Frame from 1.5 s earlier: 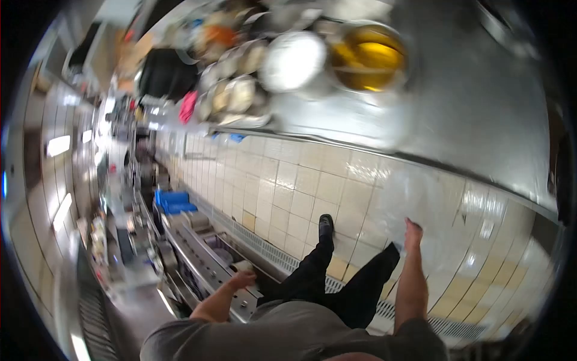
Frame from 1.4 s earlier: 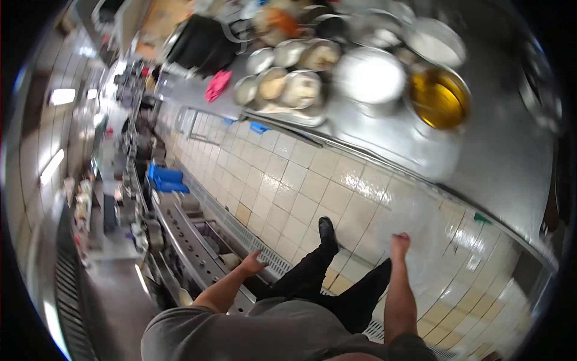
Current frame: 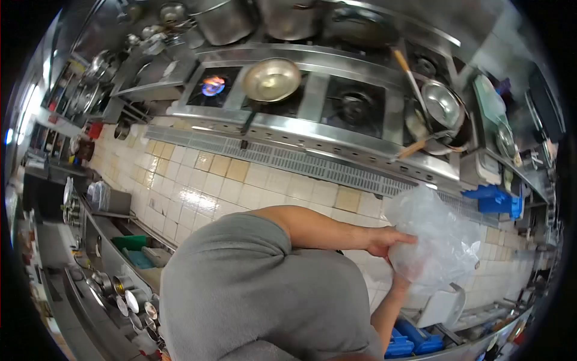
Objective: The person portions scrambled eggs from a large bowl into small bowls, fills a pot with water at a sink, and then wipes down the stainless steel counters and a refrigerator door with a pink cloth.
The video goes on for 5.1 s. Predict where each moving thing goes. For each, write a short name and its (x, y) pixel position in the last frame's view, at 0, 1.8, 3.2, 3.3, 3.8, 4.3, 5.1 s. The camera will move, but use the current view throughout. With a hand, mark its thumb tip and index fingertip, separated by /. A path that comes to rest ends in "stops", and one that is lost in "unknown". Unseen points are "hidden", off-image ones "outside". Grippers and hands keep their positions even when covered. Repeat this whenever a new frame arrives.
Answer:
clear plastic bag: (433, 238) (548, 242) hidden hidden hidden hidden hidden
left hand: (414, 242)/(414, 242) (552, 238)/(551, 238) unknown
right hand: (406, 255)/(420, 245) (525, 281)/(523, 283) unknown

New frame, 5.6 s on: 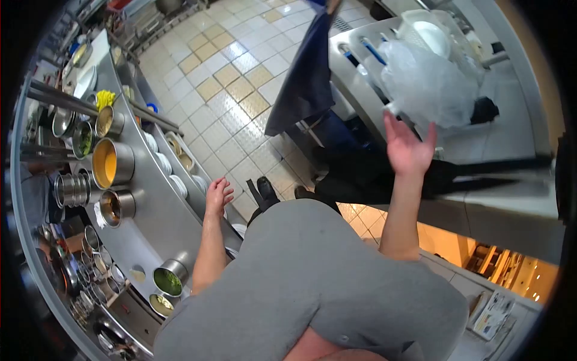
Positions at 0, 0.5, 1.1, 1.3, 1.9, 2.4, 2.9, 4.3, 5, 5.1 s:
small white square bowl: hidden hidden hidden hidden hidden hidden hidden (351, 340) outside outside
left hand: (225, 177)/(226, 175) (221, 200)/(222, 200) (180, 199)/(182, 199) (181, 204)/(181, 203) (183, 212)/(184, 210) (181, 212)/(181, 211) (192, 211)/(191, 209) (359, 338)/(357, 337) outside outside
right hand: (429, 119)/(403, 108) (264, 146)/(267, 151) (187, 168)/(188, 166) (169, 180)/(169, 176) (173, 184)/(168, 181) (169, 184)/(165, 181) (170, 186)/(166, 183) (282, 300)/(281, 296) outside outside

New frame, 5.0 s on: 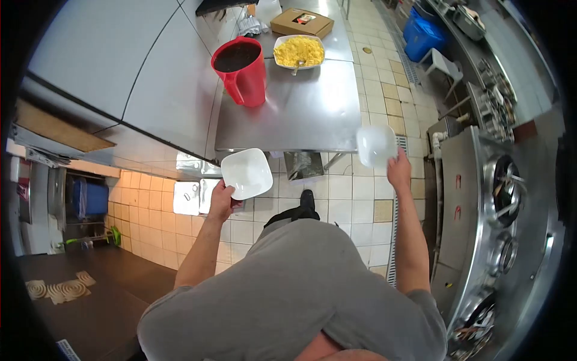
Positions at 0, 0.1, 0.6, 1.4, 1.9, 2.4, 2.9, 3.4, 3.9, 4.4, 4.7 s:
small white square bowl: (247, 173) (257, 160) (288, 135) (339, 135) (327, 90) (321, 79) (315, 70) (311, 62) (304, 60) (302, 49) (306, 52)
small white square bowl: (377, 146) (353, 122) (328, 95) stops
metal spoon: (298, 68) (298, 68) (298, 68) (308, 33) (304, 38) (305, 41) (308, 43) (309, 41) (309, 40) (306, 44) (306, 33)
left hand: (235, 186)/(239, 177) (246, 173)/(248, 165) (292, 148)/(285, 144) (356, 140)/(347, 143) (343, 94)/(337, 97) (335, 83)/(327, 85) (326, 75)/(320, 77) (320, 67)/(314, 70) (312, 64)/(303, 69) (310, 54)/(302, 57) (314, 59)/(310, 60)
right hand: (391, 159)/(394, 149) (371, 131)/(371, 124) (324, 69)/(316, 61) (313, 16)/(313, 22) (306, 25)/(306, 30) (309, 27)/(307, 32) (313, 29)/(310, 33) (313, 28)/(310, 32) (313, 27)/(310, 31) (317, 29)/(314, 31) (322, 18)/(318, 20)

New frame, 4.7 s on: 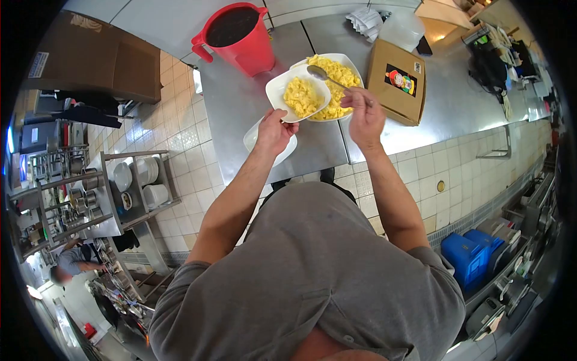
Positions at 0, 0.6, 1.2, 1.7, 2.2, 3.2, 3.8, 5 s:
small white square bowl: (298, 93) (287, 101) (281, 105) (284, 104) (278, 103) (293, 99) (231, 114) (233, 106)
small white square bowl: (270, 142) (270, 142) (270, 142) (270, 142) (270, 142) (270, 142) (270, 142) (241, 138)
metal spoon: (334, 81) (355, 81) (356, 103) (354, 99) (356, 85) (338, 80) (363, 82) (363, 88)
left hand: (284, 108)/(287, 103) (276, 117)/(281, 113) (270, 120)/(273, 114) (272, 119)/(274, 113) (267, 119)/(268, 113) (277, 112)/(282, 107) (223, 128)/(224, 122) (225, 148)/(227, 139)
right hand: (356, 93)/(352, 88) (378, 85)/(373, 83) (373, 100)/(367, 101) (377, 95)/(371, 97) (367, 89)/(365, 88) (360, 89)/(356, 86) (379, 82)/(374, 84) (384, 88)/(375, 88)

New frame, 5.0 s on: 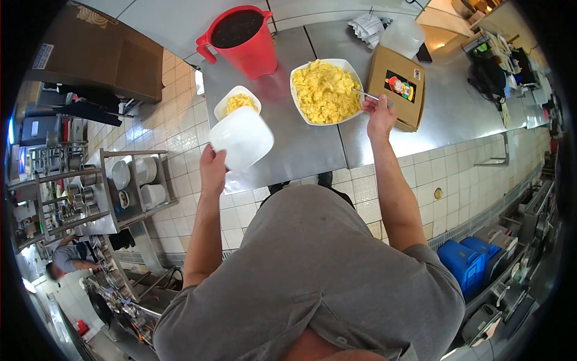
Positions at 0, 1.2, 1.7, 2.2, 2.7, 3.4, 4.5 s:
small white square bowl: (242, 138) (253, 128) (265, 128) (266, 126) (266, 124) (294, 107) (255, 135)
metal spoon: (363, 93) (359, 105) (360, 106) (356, 106) (352, 103) (336, 98) (337, 68)
left hand: (225, 148)/(227, 139) (238, 140)/(242, 132) (249, 139)/(254, 131) (250, 137)/(254, 130) (250, 135)/(254, 126) (277, 116)/(281, 108) (242, 148)/(244, 139)
right hand: (384, 93)/(375, 93) (375, 98)/(369, 102) (382, 104)/(374, 106) (372, 101)/(364, 102) (364, 97)/(358, 99) (357, 92)/(350, 93) (352, 57)/(347, 61)

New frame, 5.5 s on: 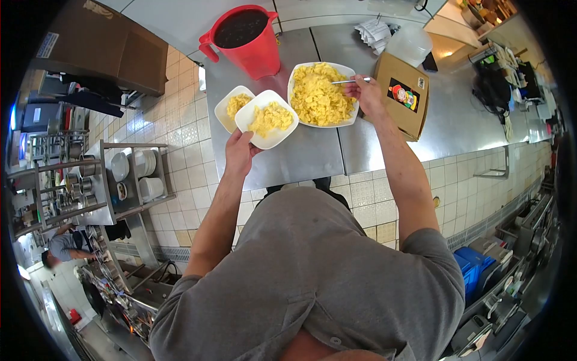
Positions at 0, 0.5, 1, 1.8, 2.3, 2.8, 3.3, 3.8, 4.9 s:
small white square bowl: (234, 106) (234, 106) (234, 106) (234, 106) (234, 106) (234, 106) (236, 117) (405, 229) (495, 277)
small white square bowl: (267, 119) (273, 110) (297, 106) (289, 120) (273, 147) (247, 155) (174, 161) (313, 152) (531, 214)
left hand: (251, 130)/(254, 120) (257, 120)/(260, 110) (280, 114)/(282, 105) (272, 131)/(274, 120) (259, 156)/(261, 145) (232, 166)/(234, 155) (166, 172)/(168, 161) (295, 159)/(303, 140) (532, 207)/(531, 206)
right hand: (357, 73)/(352, 76) (364, 76)/(358, 80) (353, 74)/(348, 78) (363, 84)/(357, 86) (365, 116)/(363, 110) (346, 173)/(351, 170) (263, 117)/(262, 115) (408, 234)/(406, 226) (486, 285)/(486, 283)

